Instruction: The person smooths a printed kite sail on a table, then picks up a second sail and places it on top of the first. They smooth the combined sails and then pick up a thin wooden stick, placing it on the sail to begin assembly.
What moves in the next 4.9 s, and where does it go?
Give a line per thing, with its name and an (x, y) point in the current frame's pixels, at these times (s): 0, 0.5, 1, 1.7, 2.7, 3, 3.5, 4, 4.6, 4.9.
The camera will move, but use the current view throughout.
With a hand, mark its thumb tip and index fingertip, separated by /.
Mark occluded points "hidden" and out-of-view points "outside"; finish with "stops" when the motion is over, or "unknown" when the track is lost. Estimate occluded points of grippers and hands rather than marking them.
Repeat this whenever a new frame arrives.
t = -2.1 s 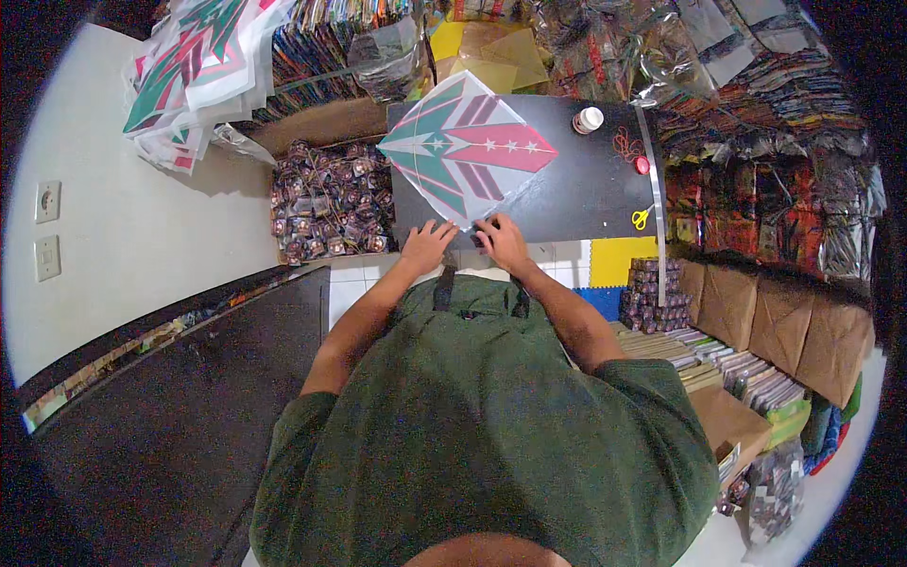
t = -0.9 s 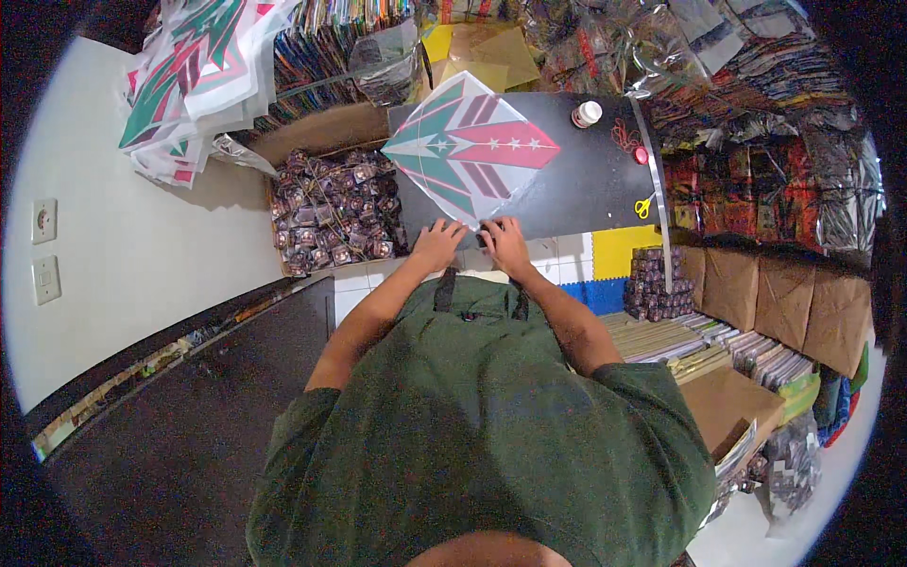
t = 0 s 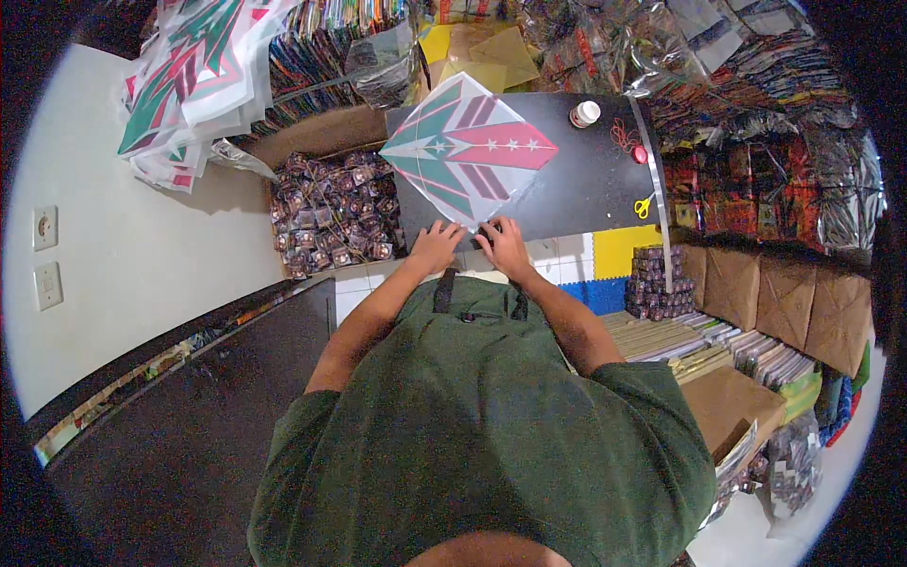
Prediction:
left hand: (451, 258)/(465, 227) (449, 255)/(458, 229) (460, 245)/(457, 217) (467, 242)/(456, 216) (447, 233)/(440, 239) stops
right hand: (478, 239)/(481, 227) (515, 222)/(508, 207) (527, 185)/(504, 173) (533, 163)/(526, 144) (570, 131)/(574, 120) (535, 205)/(527, 185) (529, 206)/(521, 187) (529, 206)/(520, 186) (532, 199)/(527, 181) (534, 197)/(528, 180)

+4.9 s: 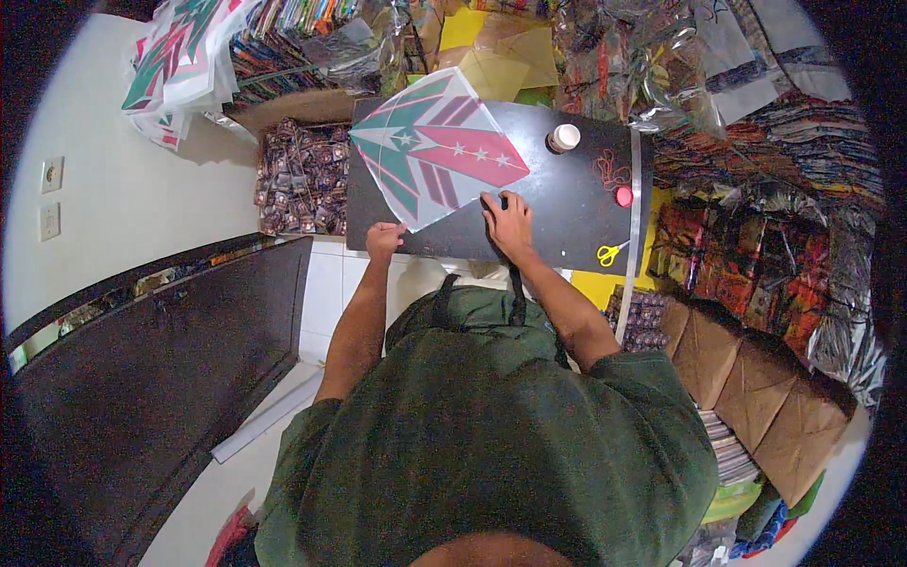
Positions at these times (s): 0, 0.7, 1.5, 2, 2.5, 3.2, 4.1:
right hand: (488, 213)/(486, 195) (496, 206)/(497, 189) (485, 211)/(484, 196) (484, 209)/(484, 196) (486, 207)/(488, 194) (498, 197)/(503, 185) (477, 208)/(479, 195)

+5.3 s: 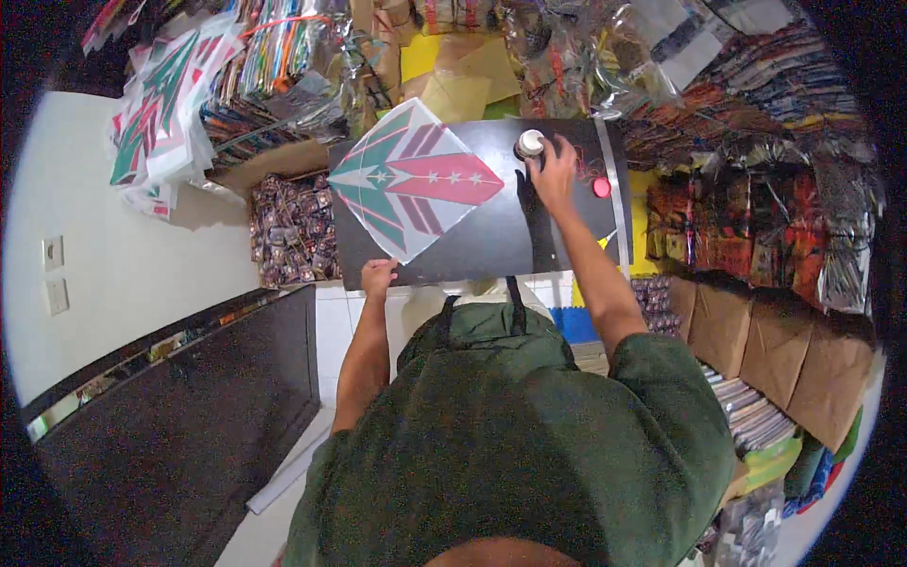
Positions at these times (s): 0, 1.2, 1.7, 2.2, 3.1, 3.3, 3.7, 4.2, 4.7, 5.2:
right hand: (530, 161)/(542, 142) (503, 216)/(501, 195) (496, 222)/(489, 200) (498, 217)/(492, 197) (503, 210)/(499, 192) (504, 210)/(500, 192) (506, 207)/(503, 189) (495, 219)/(490, 202) (494, 213)/(494, 197) (497, 210)/(497, 195)

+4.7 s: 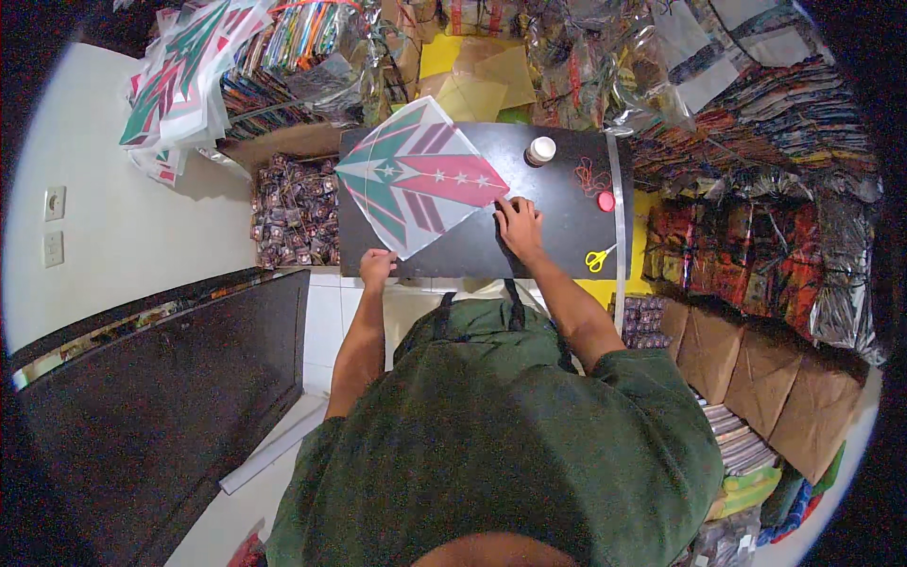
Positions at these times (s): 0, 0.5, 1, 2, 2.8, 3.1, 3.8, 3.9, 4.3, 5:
right hand: (497, 216)/(498, 200) (500, 213)/(501, 198) (526, 180)/(536, 164) (508, 210)/(511, 192) (505, 208)/(509, 192) (503, 210)/(506, 193) (502, 206)/(507, 192) (501, 206)/(506, 193) (503, 205)/(510, 192) (532, 157)/(547, 150)

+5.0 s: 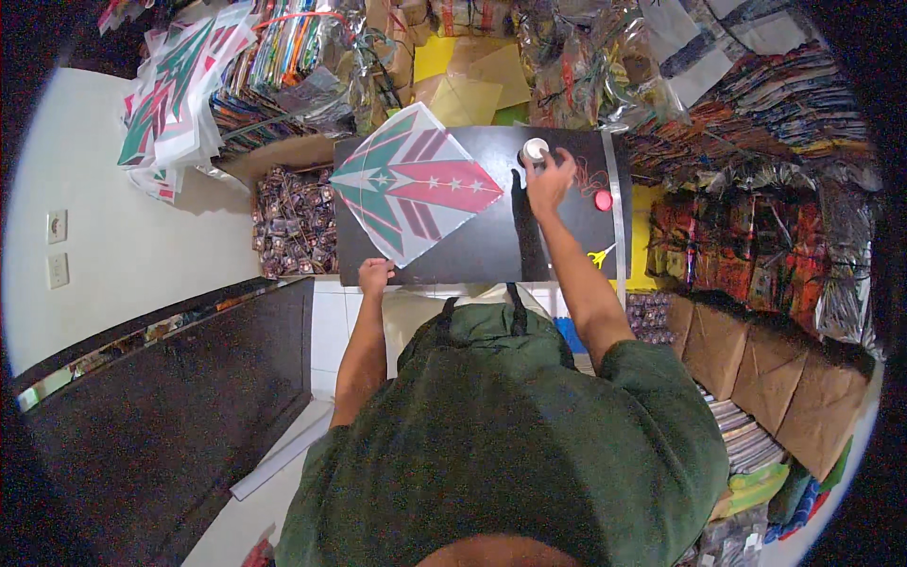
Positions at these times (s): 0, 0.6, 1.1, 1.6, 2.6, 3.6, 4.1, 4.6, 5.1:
white, green and red printed kite: (411, 181) (412, 182) (414, 179) (412, 177) (403, 177) (390, 173) (400, 166) (401, 175) (411, 181)
left hand: (391, 260)/(384, 260) (393, 260)/(386, 259) (393, 259)/(386, 258) (397, 253)/(391, 253) (365, 242)/(365, 239) (349, 231)/(348, 226) (340, 221)/(339, 213) (321, 203)/(319, 196) (354, 127)/(348, 117)
right hand: (527, 160)/(542, 152) (522, 155)/(530, 153) (532, 159)/(543, 159) (527, 194)/(527, 194) (482, 249)/(481, 253) (507, 272)/(506, 268) (558, 260)/(552, 268) (537, 249)/(537, 250) (542, 233)/(543, 238)

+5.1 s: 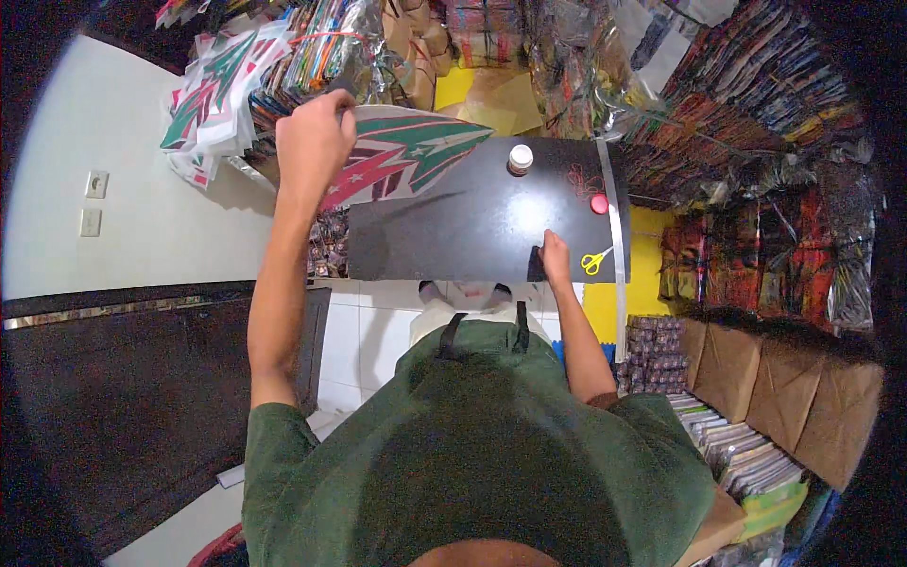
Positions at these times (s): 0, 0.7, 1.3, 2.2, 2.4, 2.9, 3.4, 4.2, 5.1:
white, green and red printed kite: (393, 153) (413, 91) (369, 113) (372, 120) (378, 123) (404, 123) (423, 153) (422, 169) (431, 218)
left hand: (347, 108)/(345, 103) (259, 80)/(264, 74) (245, 128)/(251, 121) (277, 169)/(284, 157) (282, 168)/(287, 154) (316, 174)/(318, 166) (357, 200)/(355, 191) (367, 209)/(362, 199) (369, 219)/(367, 208)
right hand: (536, 236)/(538, 241) (427, 204)/(426, 185) (394, 217)/(396, 207) (425, 222)/(429, 214) (429, 227)/(431, 219) (459, 217)/(462, 208) (479, 216)/(482, 203) (487, 206)/(494, 194) (493, 209)/(497, 196)

